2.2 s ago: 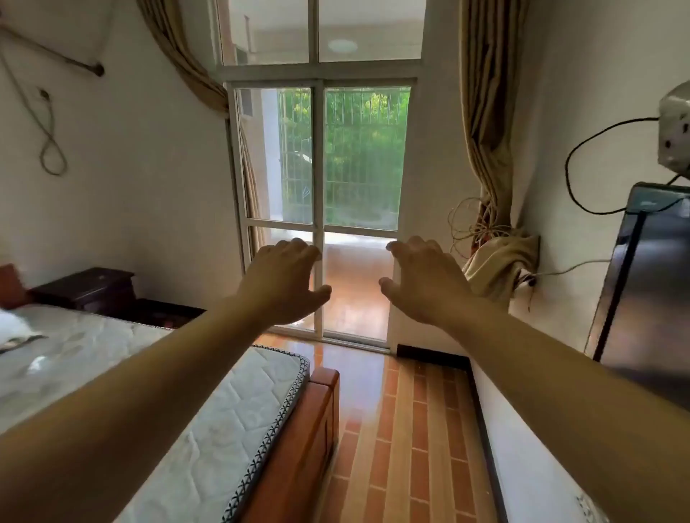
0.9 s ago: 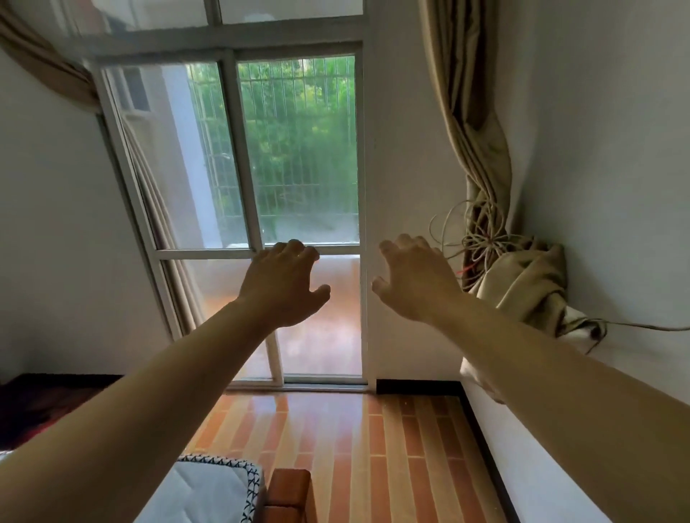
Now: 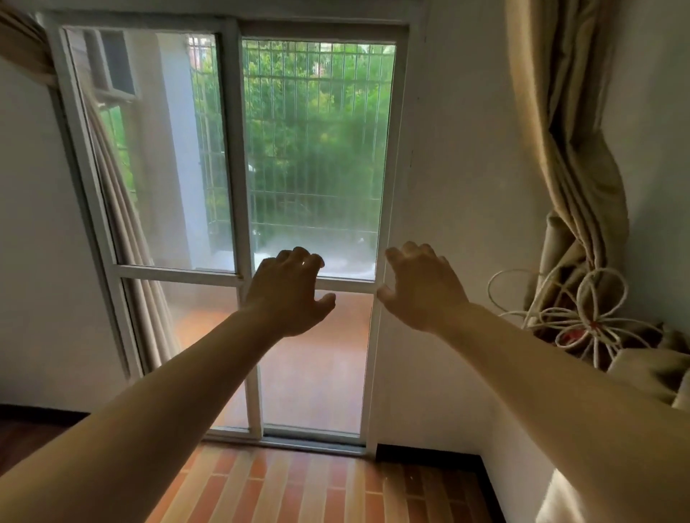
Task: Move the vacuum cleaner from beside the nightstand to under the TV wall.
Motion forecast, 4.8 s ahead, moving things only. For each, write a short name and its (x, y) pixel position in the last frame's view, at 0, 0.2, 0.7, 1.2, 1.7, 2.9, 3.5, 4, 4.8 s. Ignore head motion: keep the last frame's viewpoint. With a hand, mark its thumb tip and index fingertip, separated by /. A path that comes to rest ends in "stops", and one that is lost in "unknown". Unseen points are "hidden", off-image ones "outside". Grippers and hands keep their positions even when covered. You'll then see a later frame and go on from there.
left hand: (335, 295)/(320, 263) (330, 293)/(316, 265) (296, 301)/(279, 284) (198, 360)/(173, 353) (123, 375)/(96, 374) outside outside outside outside
right hand: (381, 282)/(389, 258) (361, 278)/(368, 258) (313, 292)/(317, 277) (222, 338)/(218, 324) (143, 352)/(138, 340) (2, 335)/outside outside outside outside

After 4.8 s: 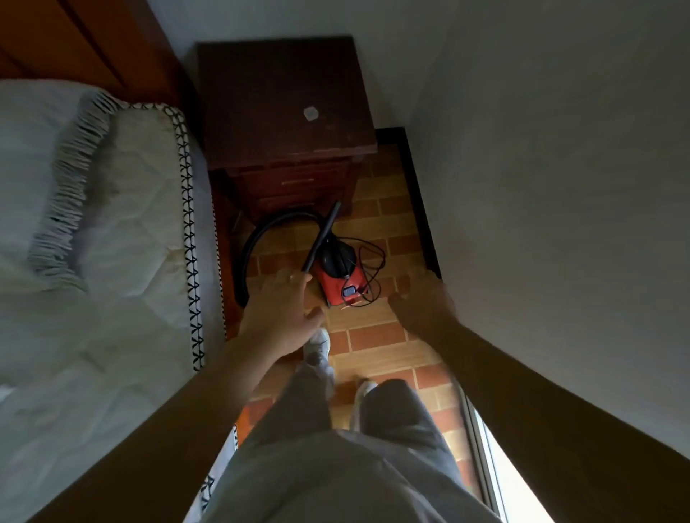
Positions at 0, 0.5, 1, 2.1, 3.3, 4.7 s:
black power cord with plug: (367, 274) (367, 274) (367, 274) (367, 280) (360, 274) (341, 284)
left hand: (325, 303)/(308, 271) (330, 284)/(319, 266) (332, 274)/(324, 261) (334, 284)/(334, 278) (322, 278)/(321, 272) (322, 257)/(320, 260)
right hand: (394, 294)/(407, 273) (383, 283)/(398, 269) (367, 276)/(380, 270) (361, 278)/(363, 280) (356, 276)/(356, 270) (335, 269)/(341, 267)

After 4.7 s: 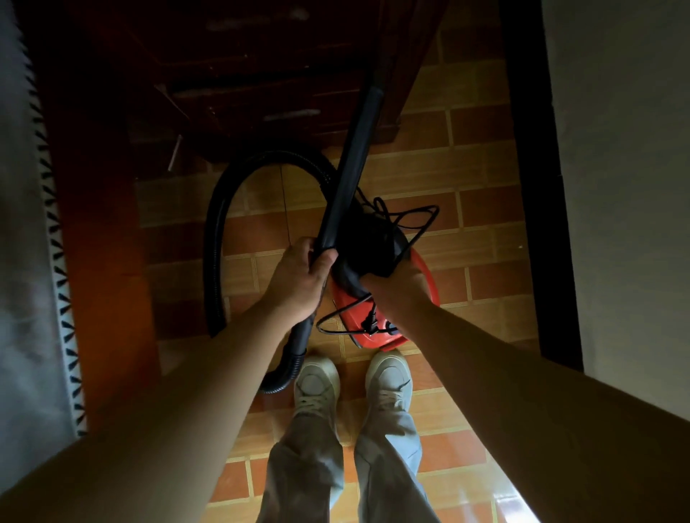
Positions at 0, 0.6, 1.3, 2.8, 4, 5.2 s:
red and black vacuum cleaner: (379, 280) (440, 417) hidden hidden hidden hidden
black power cord with plug: (375, 313) outside hidden hidden hidden hidden
left hand: (332, 248)/(327, 251) (273, 361)/(267, 395) unknown
right hand: (361, 277)/(376, 274) (439, 435)/(427, 343) unknown

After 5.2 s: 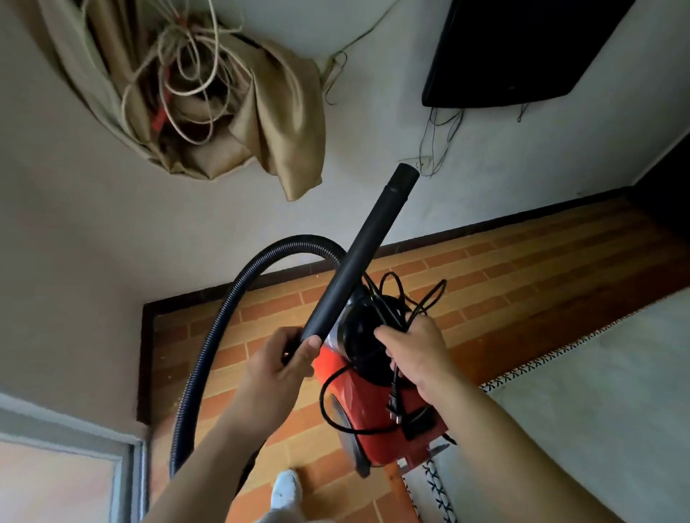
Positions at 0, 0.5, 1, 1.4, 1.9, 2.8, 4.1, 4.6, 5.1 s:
red and black vacuum cleaner: (382, 383) (390, 307) (435, 252) (448, 238) (469, 212) (511, 231) (480, 292) stops
black vacuum hose with wand: (356, 264) (391, 184) (449, 139) (468, 123) (500, 131) (544, 156) (506, 254) (506, 257) (508, 264)
black power cord with plug: (396, 397) (400, 316) (433, 265) (444, 244) (461, 217) (502, 235) (469, 294) stops
left hand: (313, 339)/(312, 346) (352, 253)/(352, 260) (402, 197)/(406, 202) (436, 169)/(437, 177) (471, 168)/(469, 176) (510, 191)/(507, 198) (481, 274)/(477, 277) stops
right hand: (383, 337)/(382, 341) (401, 274)/(405, 276) (442, 240)/(450, 241) (460, 223)/(460, 225) (481, 210)/(486, 203) (514, 229)/(516, 232) (478, 287)/(480, 293) stops

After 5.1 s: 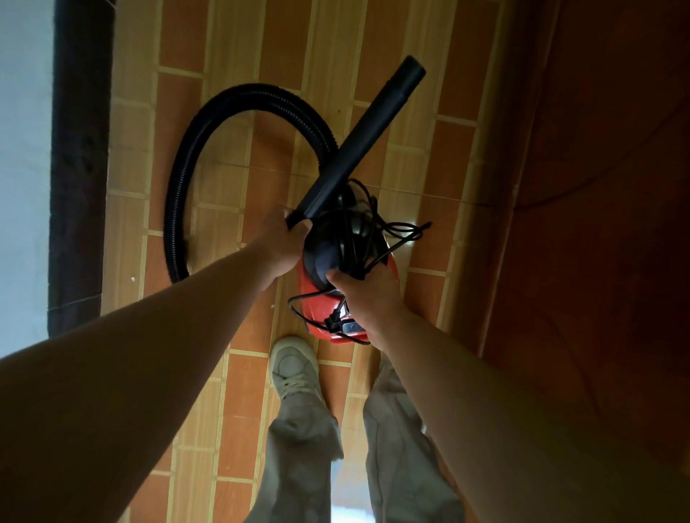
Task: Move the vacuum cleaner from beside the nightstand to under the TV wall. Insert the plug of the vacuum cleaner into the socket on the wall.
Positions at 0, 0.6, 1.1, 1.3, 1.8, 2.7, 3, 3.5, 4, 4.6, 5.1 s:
red and black vacuum cleaner: (347, 270) (343, 273) (342, 276) (342, 276) (348, 272) (317, 259) (316, 259) (314, 266) stops
black vacuum hose with wand: (343, 164) (332, 188) (295, 202) stops
black power cord with plug: (336, 318) (333, 318) (346, 325) (350, 330) (393, 337) (338, 324) (395, 319) (403, 305) (439, 306) (440, 297) (447, 284)
left hand: (306, 214)/(299, 214) (288, 224)/(283, 212) (298, 287)/(297, 272) (324, 311)/(323, 302) (351, 297)/(341, 296) (310, 279)/(306, 277) (314, 302)/(303, 286) (411, 315)/(398, 292) (401, 312)/(400, 283) (375, 318)/(360, 276) (406, 320)/(400, 284)
right hand: (329, 269)/(336, 265) (330, 269)/(338, 265) (349, 283)/(354, 277) (355, 293)/(361, 291) (394, 285)/(392, 291) (346, 280)/(345, 281) (399, 277)/(397, 278) (413, 275)/(407, 281) (437, 269)/(431, 261) (425, 250)/(426, 245) (455, 211)/(445, 219)

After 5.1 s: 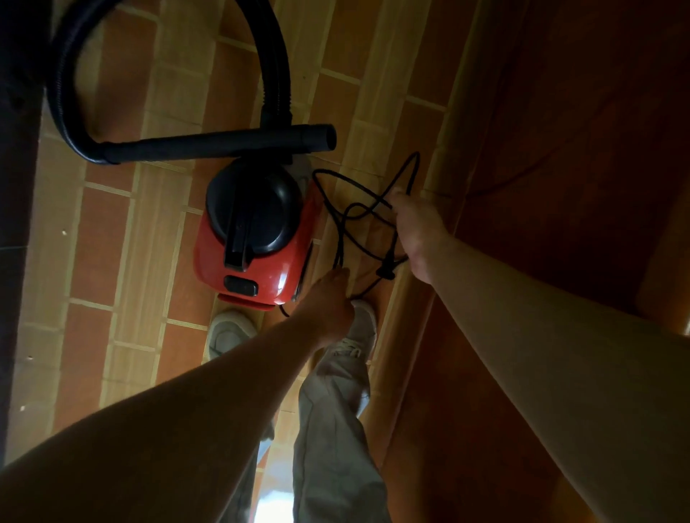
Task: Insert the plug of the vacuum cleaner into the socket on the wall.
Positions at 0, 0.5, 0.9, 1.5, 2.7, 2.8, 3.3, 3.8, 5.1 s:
black power cord with plug: (387, 265) (469, 229) hidden hidden hidden hidden hidden hidden hidden
right hand: (398, 188)/(393, 198) (523, 89)/(481, 127) unknown

